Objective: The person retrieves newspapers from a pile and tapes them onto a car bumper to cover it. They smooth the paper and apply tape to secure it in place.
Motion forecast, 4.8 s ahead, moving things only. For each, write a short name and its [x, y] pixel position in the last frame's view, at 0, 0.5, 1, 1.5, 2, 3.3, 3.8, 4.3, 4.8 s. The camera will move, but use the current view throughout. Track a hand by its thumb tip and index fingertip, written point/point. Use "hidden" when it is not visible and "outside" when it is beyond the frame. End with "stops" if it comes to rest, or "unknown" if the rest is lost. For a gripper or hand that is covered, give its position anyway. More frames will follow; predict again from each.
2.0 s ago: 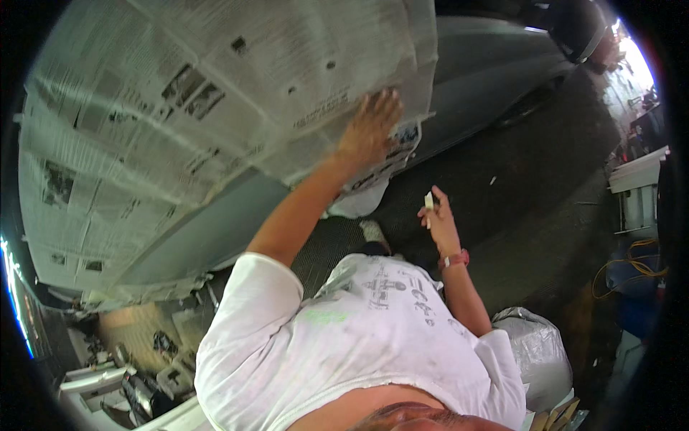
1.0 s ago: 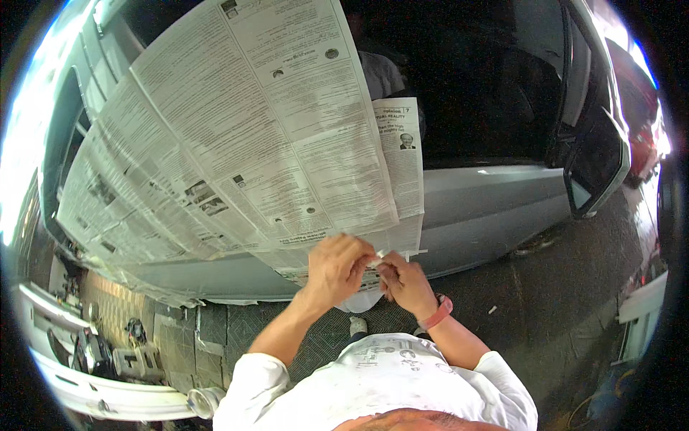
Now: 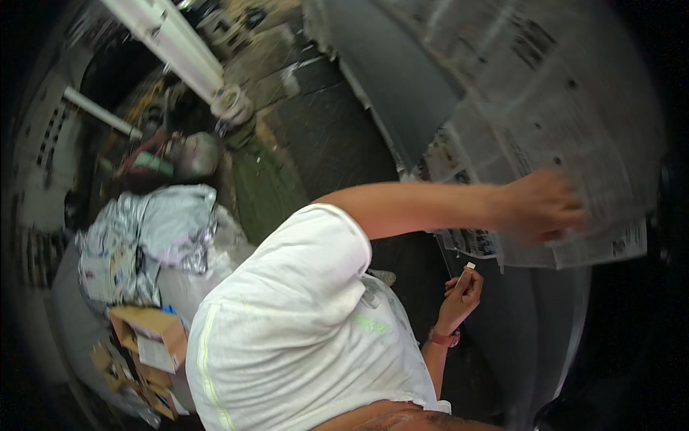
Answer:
masking tape roll: [468, 270] [422, 239] [390, 218] [404, 243] [384, 270] [317, 264] [328, 264] [338, 265] [290, 258]
folded newspaper with mostly text: [99, 269] [99, 269] [99, 269] [99, 269] [99, 269] [89, 289] [115, 340] [128, 342] [128, 342]
left hand: [560, 235]/[571, 224] [243, 275]/[241, 281] [251, 292]/[252, 296] [187, 296]/[182, 299] [123, 276]/[113, 277] [83, 301]/[84, 305] [130, 353]/[129, 353] [116, 293]/[106, 293] [131, 274]/[130, 276]
right hand: [468, 272]/[462, 269] [412, 278]/[420, 270] [384, 224]/[384, 212] [396, 248]/[400, 234] [379, 277]/[380, 257] [317, 272]/[312, 254] [352, 275]/[353, 264] [331, 264]/[332, 253] [341, 300]/[343, 286]

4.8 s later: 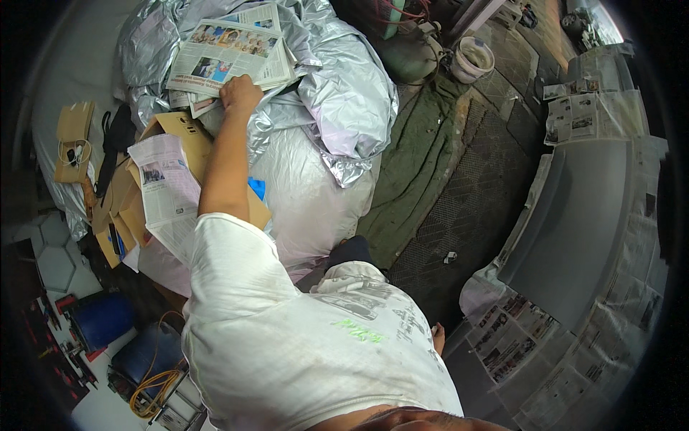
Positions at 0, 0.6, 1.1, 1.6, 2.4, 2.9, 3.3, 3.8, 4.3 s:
masking tape roll: [457, 292] [458, 260] hidden hidden [430, 299] [409, 275] [436, 280] hidden hidden
folded newspaper with red headline: [228, 58] [331, 70] [454, 263] [484, 321] [121, 242] [177, 208] [185, 219] stops
left hand: [253, 88]/[245, 85] [358, 128]/[339, 118] [433, 276]/[424, 270] [465, 323]/[461, 315] [139, 289]/[125, 281] [207, 227]/[200, 215] [177, 173]/[168, 168] [214, 98]/[185, 105] [199, 90]/[179, 101]
right hand: [431, 329]/[438, 320] [453, 260]/[461, 246] [452, 283]/[442, 278] [460, 340]/[457, 336] [441, 290]/[433, 277] [417, 262]/[409, 256] [443, 261]/[436, 262] [486, 243]/[485, 248] [489, 196]/[490, 194]

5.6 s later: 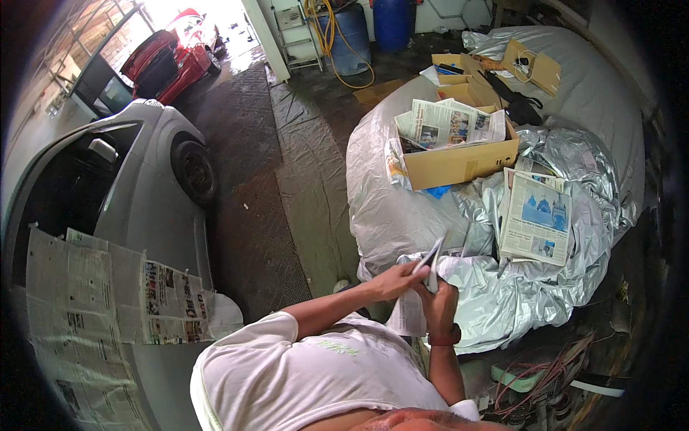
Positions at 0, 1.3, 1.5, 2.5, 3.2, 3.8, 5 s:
large newspaper spread with 'world' heading: [422, 286] [526, 180] [608, 171] [603, 236] [580, 241] [509, 218] [266, 145]
newspaper page with reddish photos: hidden [513, 232] [546, 198] [618, 252] stops
newspaper page with blue and yellow tables: hidden hidden hidden hidden hidden [533, 241] [524, 223]
left hand: [426, 272]/[427, 267] [541, 56]/[504, 37] [566, 17]/[538, 7] [556, 169]/[549, 140] [535, 237]/[541, 181] [369, 127]/[366, 126] unknown
right hand: [411, 282]/[425, 279] [528, 253]/[530, 246] [559, 230]/[558, 228] [579, 180]/[595, 149] [541, 187]/[538, 171] [565, 219]/[567, 207] [541, 193]/[536, 189]

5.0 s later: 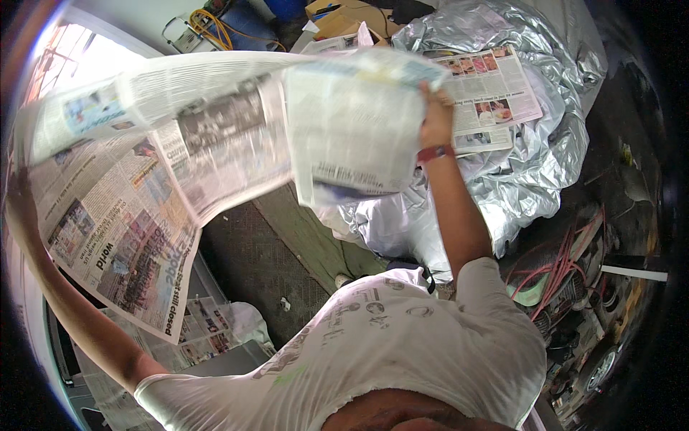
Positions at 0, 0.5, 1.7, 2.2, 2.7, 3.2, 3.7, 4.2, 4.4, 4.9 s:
masking tape roll: hidden hidden [172, 256] [108, 244] [111, 231] [108, 214] [92, 220] [86, 221] [85, 223] [86, 228]
large newspaper spread with 'world' heading: [162, 178] [174, 229] [164, 322] [129, 297] [123, 284] [117, 261] [127, 239] [125, 229] [124, 229] [127, 239]
newspaper page with blue and yellow tables: [361, 127] [486, 50] [135, 284] hidden hidden hidden hidden hidden hidden hidden
silver car side mirror: [81, 253] [81, 253] [81, 253] [81, 253] [81, 253] [81, 253] [89, 234] [88, 234] [88, 234] [88, 243]
left hand: [23, 184]/[16, 180] [98, 280]/[98, 283] [135, 336]/[135, 337] [113, 336]/[116, 339] [112, 314]/[108, 315] [107, 259]/[109, 261] [114, 234]/[113, 245] [112, 241]/[115, 244] [112, 240]/[116, 243] [110, 257]/[114, 259]
right hand: [423, 81]/[419, 79] [501, 50]/[507, 57] [175, 265]/[175, 263] [112, 253]/[112, 250] [110, 239]/[110, 238] [104, 216]/[103, 216] [93, 232]/[87, 225] [99, 235]/[82, 231] [97, 232]/[82, 232] [93, 248]/[80, 238]

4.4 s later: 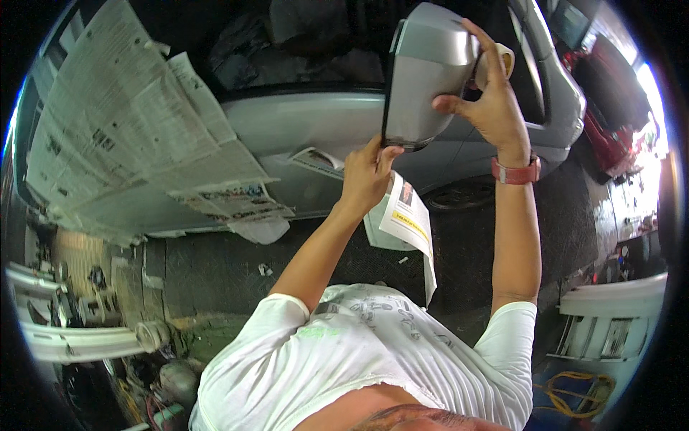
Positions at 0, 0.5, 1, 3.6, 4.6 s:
masking tape roll: [495, 65] [476, 50] [441, 79] hidden hidden
large newspaper spread with 'world' heading: [398, 215] [383, 194] [367, 186] [201, 75] [275, 49]
silver car side mirror: [427, 75] [387, 59] [394, 47] hidden hidden
left hand: [398, 145]/[392, 146] [355, 110]/[360, 108] [306, 116]/[317, 122] unknown
right hand: [432, 113]/[464, 26] [381, 68]/[443, 6] [357, 131]/[396, 53] outside outside

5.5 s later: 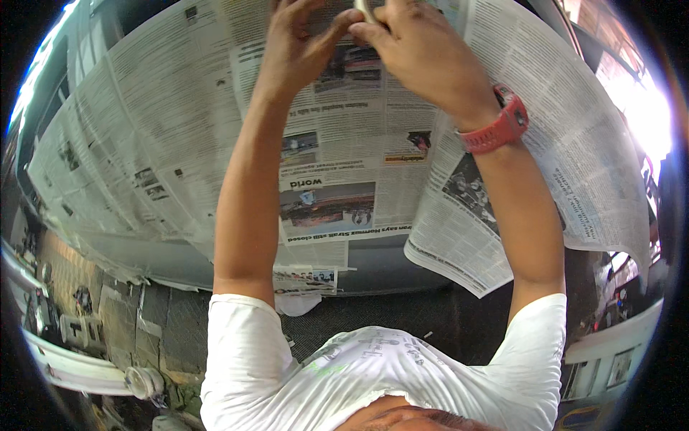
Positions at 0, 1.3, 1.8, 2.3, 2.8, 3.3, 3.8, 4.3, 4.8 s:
masking tape roll: [366, 9] [510, 36] [511, 35] [531, 36] [541, 52] [589, 99] [600, 100] hidden hidden
large newspaper spread with 'world' heading: [425, 151] [440, 125] [444, 126] [458, 147] [470, 152] [501, 155] [469, 140] [461, 135] [441, 137]
left hand: [360, 18]/outside outside outside [500, 18]/outside [519, 34]/[514, 33] [527, 43]/[523, 37] [514, 78]/[535, 55] [518, 88]/[539, 62] [516, 83]/[534, 57]
right hand: [362, 20]/outside [464, 50]/[481, 23] [468, 53]/[483, 24] [515, 35]/[528, 12] [543, 62]/[537, 40] [546, 76]/[578, 65] [585, 73]/[584, 76] [574, 49]/[578, 53] [562, 41]/[567, 55]

